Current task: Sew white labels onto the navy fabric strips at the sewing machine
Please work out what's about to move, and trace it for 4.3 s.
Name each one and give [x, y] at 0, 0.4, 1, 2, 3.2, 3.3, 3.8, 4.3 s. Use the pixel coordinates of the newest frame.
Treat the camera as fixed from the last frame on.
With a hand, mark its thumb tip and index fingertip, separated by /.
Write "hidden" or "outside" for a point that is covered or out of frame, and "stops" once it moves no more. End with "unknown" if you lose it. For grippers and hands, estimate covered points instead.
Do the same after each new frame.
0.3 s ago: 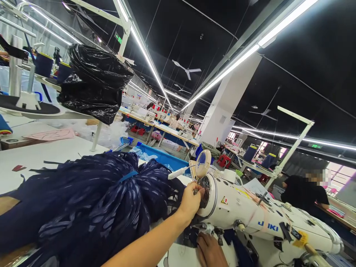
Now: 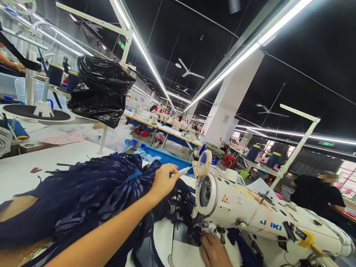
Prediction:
round cream sewing machine end cover: [204, 162] [204, 162] [210, 185] [201, 192] [208, 188] stops
left hand: [178, 175]/[179, 178] [159, 173]/[159, 169] [203, 189]/[205, 180] [193, 190]/[197, 197] outside outside outside/[216, 251] [202, 257]/[204, 264]
right hand: [204, 246]/[199, 243] [205, 246]/[199, 243] [205, 245]/[202, 245] [203, 244]/[199, 243] [203, 238]/[196, 238] [204, 237]/[198, 239] [205, 264]/outside [204, 254]/[206, 263]

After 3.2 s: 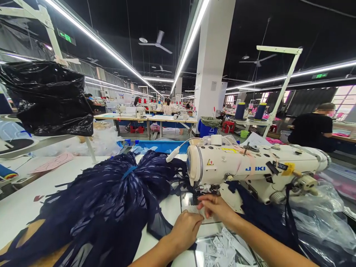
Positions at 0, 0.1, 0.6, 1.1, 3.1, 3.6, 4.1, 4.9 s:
left hand: [199, 222]/[206, 227] [198, 222]/[207, 224] [214, 230]/[212, 206] [202, 213]/[205, 217] [198, 191]/[198, 192] [198, 190]/[197, 191] [199, 193]/[198, 193] [207, 208]/[212, 201]
right hand: [201, 200]/[198, 202] [200, 200]/[198, 202] [204, 218]/[205, 220] [204, 211]/[207, 216] unknown

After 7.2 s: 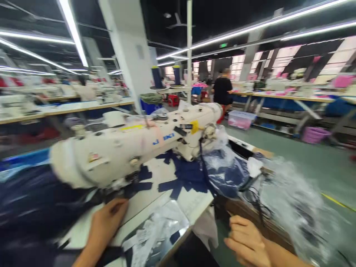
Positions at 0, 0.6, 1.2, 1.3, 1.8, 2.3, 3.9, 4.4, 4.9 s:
right hand: [232, 249]/[223, 249] [194, 215]/[183, 217] [179, 212]/[184, 217] [182, 200]/[180, 202] [166, 179]/[162, 179] [165, 180]/[167, 174] [167, 218]/[179, 214] unknown

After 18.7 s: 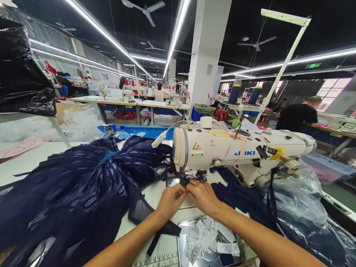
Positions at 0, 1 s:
left hand: [184, 194]/[186, 198] [185, 194]/[189, 190]

